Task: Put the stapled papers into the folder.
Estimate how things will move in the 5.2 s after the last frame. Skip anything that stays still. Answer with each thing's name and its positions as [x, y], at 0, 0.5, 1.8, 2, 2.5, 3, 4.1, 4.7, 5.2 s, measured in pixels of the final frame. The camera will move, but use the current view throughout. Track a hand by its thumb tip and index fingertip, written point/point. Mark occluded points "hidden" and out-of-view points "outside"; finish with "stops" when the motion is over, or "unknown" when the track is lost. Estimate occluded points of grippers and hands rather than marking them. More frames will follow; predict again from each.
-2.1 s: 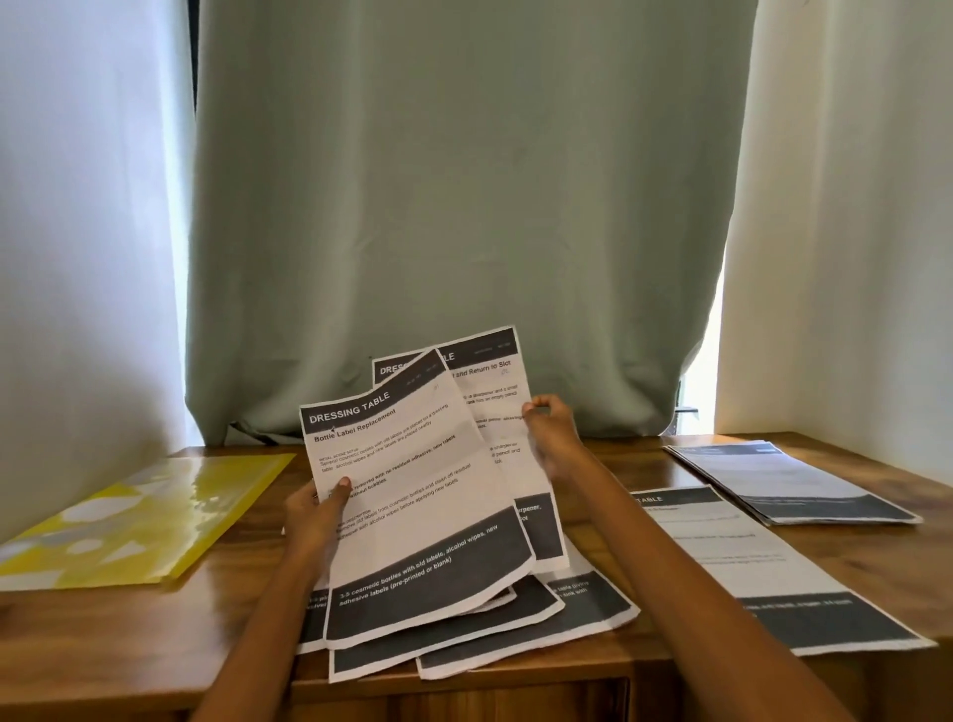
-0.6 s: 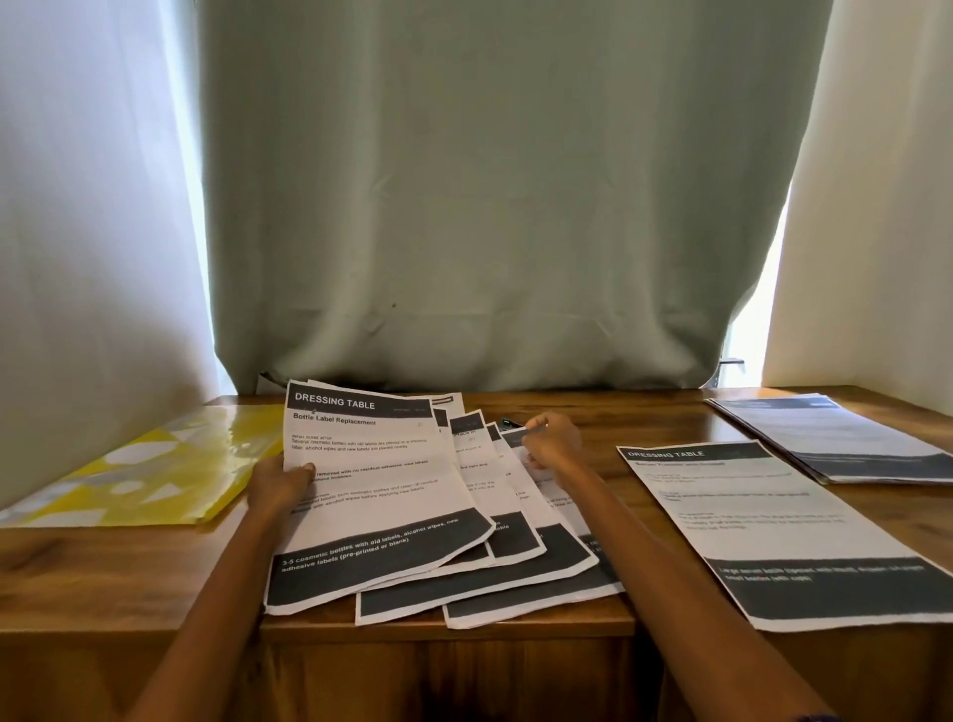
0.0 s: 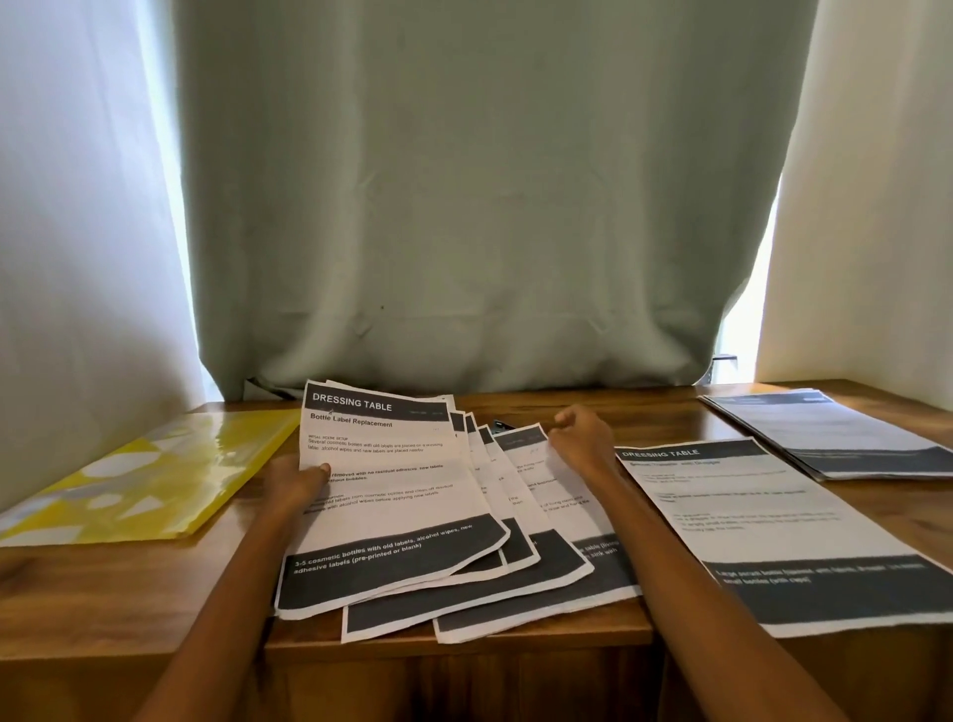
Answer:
stack of printed papers (Bottle Label Replacement on top): [390, 497] [393, 501] [391, 466] [395, 464] [395, 464] [396, 467] [382, 499] [382, 496] [396, 480]
printed sheet (Lipstick Tube Cleaning): [569, 521] [569, 521] [576, 335] [569, 333] [547, 340] [465, 385] hidden hidden hidden
left hand: [325, 470]/[329, 460] [326, 472]/[332, 461] [320, 448]/[321, 437] [321, 448]/[322, 437] [323, 447]/[322, 439] [323, 452]/[323, 446] [302, 482]/[303, 472] [303, 478]/[302, 467] [321, 464]/[321, 453]
right hand: [554, 432]/[554, 423] [517, 456]/[523, 440] [672, 296]/[669, 302] [661, 300]/[656, 304] [629, 315]/[624, 320] [511, 380]/[505, 382] [520, 430]/[521, 440] [490, 463]/[490, 457] [486, 439]/[480, 439]

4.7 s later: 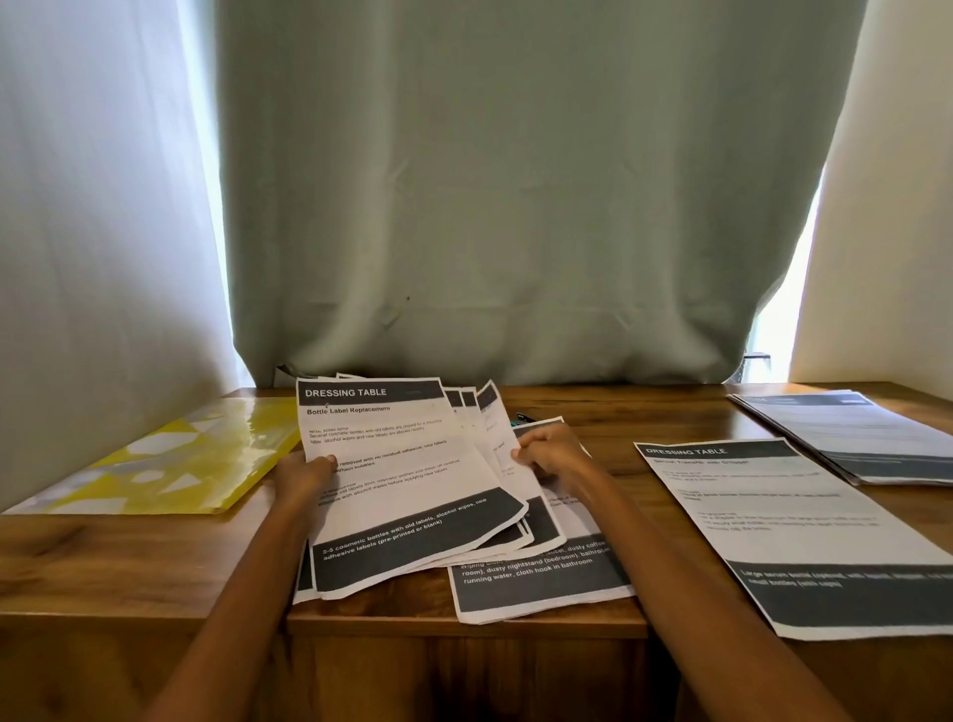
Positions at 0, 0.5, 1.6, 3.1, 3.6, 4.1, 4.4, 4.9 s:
stack of printed papers (Bottle Label Replacement on top): [405, 482] [419, 467] [462, 475] [590, 452] [562, 404] [450, 373] [412, 438] [385, 488]
printed sheet (Serum Transfer with Dropper): [786, 527] [786, 527] [786, 527] [744, 395] [655, 301] hidden hidden hidden
left hand: [331, 461]/[330, 451] [347, 448]/[348, 438] [396, 449]/[396, 440] [526, 418]/[520, 411] [491, 402]/[486, 397] [408, 416]/[407, 406] [348, 441]/[341, 433] [318, 476]/[310, 474]
right hand: [512, 454]/[512, 448] [509, 430]/[502, 429] [602, 417]/[595, 420] [835, 389]/[824, 397] [700, 326]/[688, 329] [627, 320]/[604, 352] [576, 446]/[580, 455] [542, 464]/[561, 439]

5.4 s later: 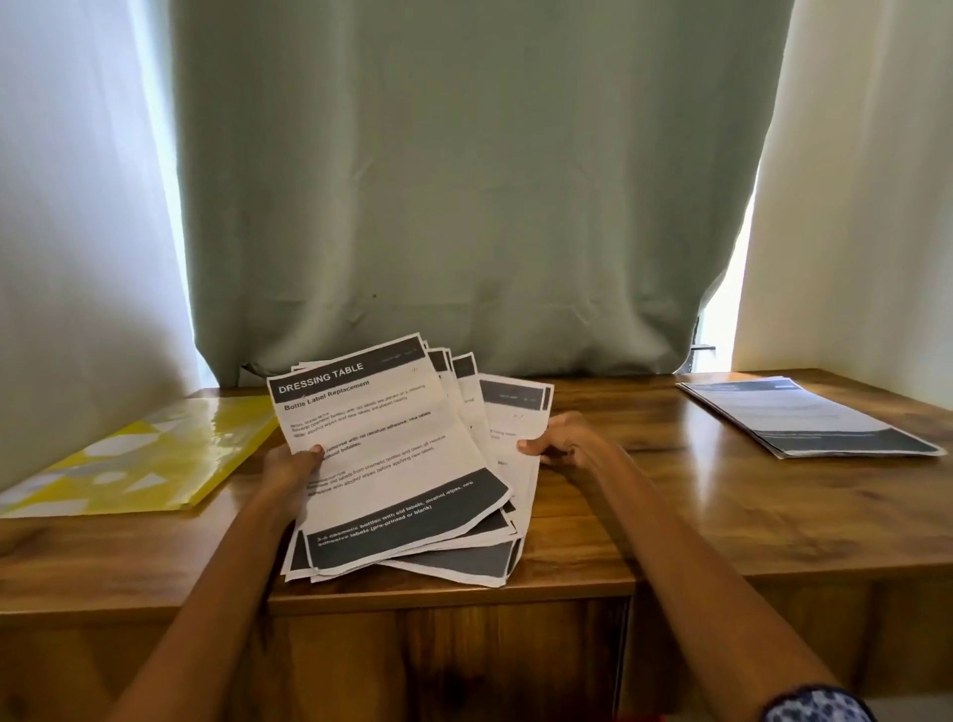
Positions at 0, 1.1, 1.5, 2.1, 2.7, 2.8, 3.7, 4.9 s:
stack of printed papers (Bottle Label Replacement on top): [387, 456] [444, 447] [447, 440] [481, 465] [502, 495] [510, 492] [541, 373] [539, 390]
printed sheet (Compact Powder Case Cleaning): [506, 454] [650, 347] [650, 297] [583, 437] hidden hidden hidden hidden
left hand: [320, 452]/[318, 444] [382, 435]/[378, 427] [383, 426]/[382, 419] [416, 432]/[413, 427] [445, 445]/[438, 441] [452, 447]/[451, 443] [481, 332]/[466, 318] [471, 409]/[459, 396]
right hand: [518, 449]/[523, 439] [745, 302]/[728, 307] [763, 265]/[745, 265] [585, 403]/[584, 407] [563, 436]/[573, 441] [557, 445]/[569, 443] [602, 323]/[613, 310] [605, 396]/[600, 385]

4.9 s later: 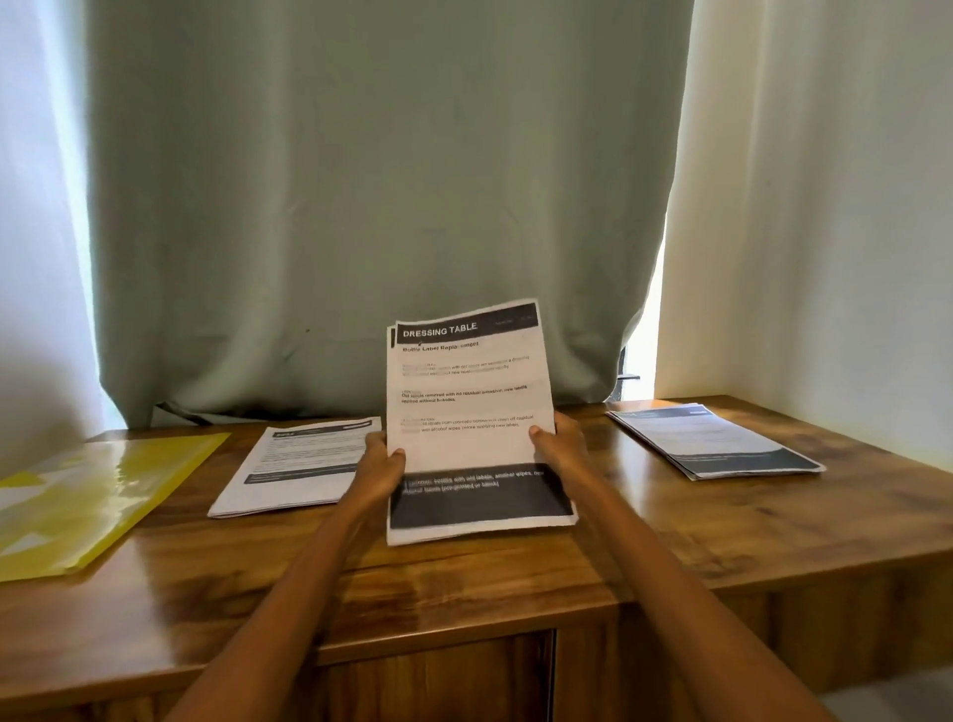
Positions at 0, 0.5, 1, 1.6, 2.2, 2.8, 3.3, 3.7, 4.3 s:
stack of printed papers (Bottle Label Replacement on top): [472, 423] [471, 485] [455, 479] [453, 481] [447, 482] [447, 480] [437, 479] [437, 484] [449, 486]
left hand: [404, 445]/[392, 431] [409, 446]/[428, 437] [397, 436]/[410, 432] [420, 407]/[415, 427] [399, 436]/[399, 433] [397, 436]/[397, 432] [385, 433]/[390, 429] [374, 421]/[384, 427] [396, 440]/[399, 436]
right hand: [535, 428]/[530, 416] [516, 436]/[524, 434] [506, 428]/[510, 431] [445, 465]/[454, 458] [502, 437]/[512, 430] [497, 439]/[507, 436] [460, 471]/[465, 463] [453, 483]/[463, 478] [490, 449]/[519, 424]

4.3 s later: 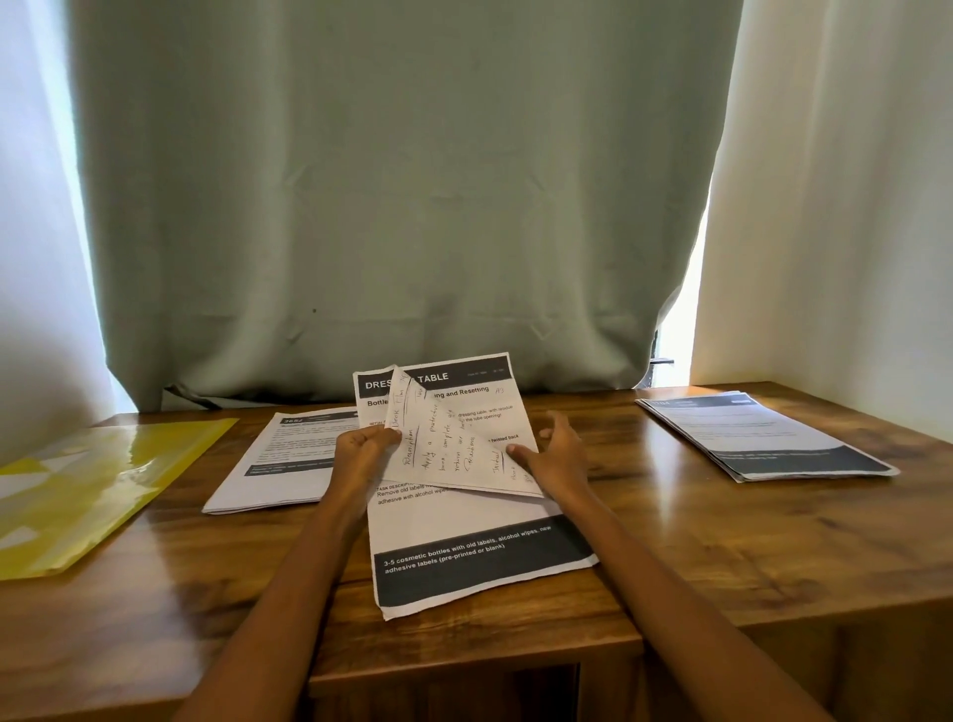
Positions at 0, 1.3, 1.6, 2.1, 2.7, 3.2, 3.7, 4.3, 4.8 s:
stack of printed papers (Bottle Label Replacement on top): [462, 485] [451, 499] [456, 490] [454, 488] [449, 502] [459, 493] [456, 493] [452, 497] [449, 506]
left hand: [403, 435]/[406, 430] [390, 430]/[389, 440] [395, 430]/[397, 436] [392, 431]/[394, 439] [365, 418]/[385, 438] [398, 430]/[398, 432] [394, 429]/[394, 431] [391, 435]/[388, 438] [377, 420]/[380, 436]
right hand: [507, 445]/[539, 417] [461, 472]/[467, 474] [514, 441]/[528, 425] [514, 434]/[520, 435] [471, 485]/[475, 481] [519, 444]/[531, 426] [524, 440]/[525, 441] [500, 441]/[502, 437] [470, 490]/[471, 479]

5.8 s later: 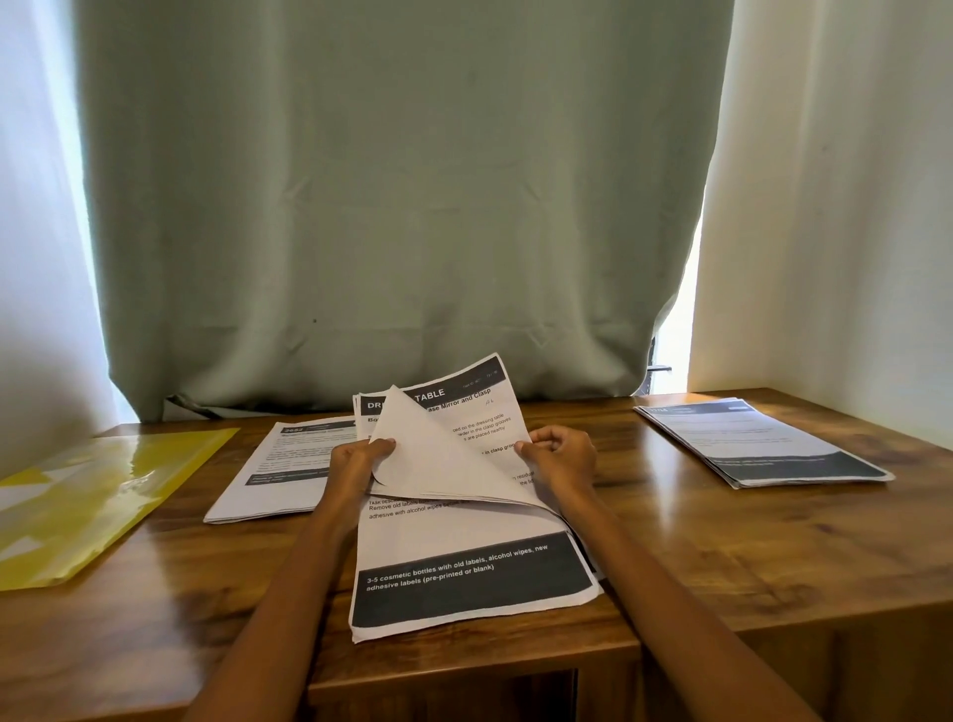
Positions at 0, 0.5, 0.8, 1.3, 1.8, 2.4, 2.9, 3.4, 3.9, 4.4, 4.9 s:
stack of printed papers (Bottle Label Replacement on top): [459, 503] [452, 505] [452, 508] [456, 501] [456, 498] [454, 507] [455, 507] [465, 455] [457, 393] [448, 401] [457, 410]
left hand: [395, 440]/[392, 440] [384, 442]/[377, 446] [358, 407]/[384, 435] [390, 439]/[390, 436] [389, 439]/[389, 435] [386, 439]/[384, 435] [373, 430]/[396, 448] [390, 434]/[392, 424] [400, 410]/[396, 405] [415, 458]/[409, 460] [451, 469]/[445, 470]
right hand: [515, 443]/[525, 444] [461, 479]/[466, 478] [463, 476]/[468, 480] [514, 445]/[530, 434] [515, 445]/[522, 442] [482, 457]/[487, 451] [466, 470]/[480, 442] [514, 434]/[517, 416] [498, 414]/[509, 402] [508, 462]/[538, 450] [489, 453]/[504, 441]

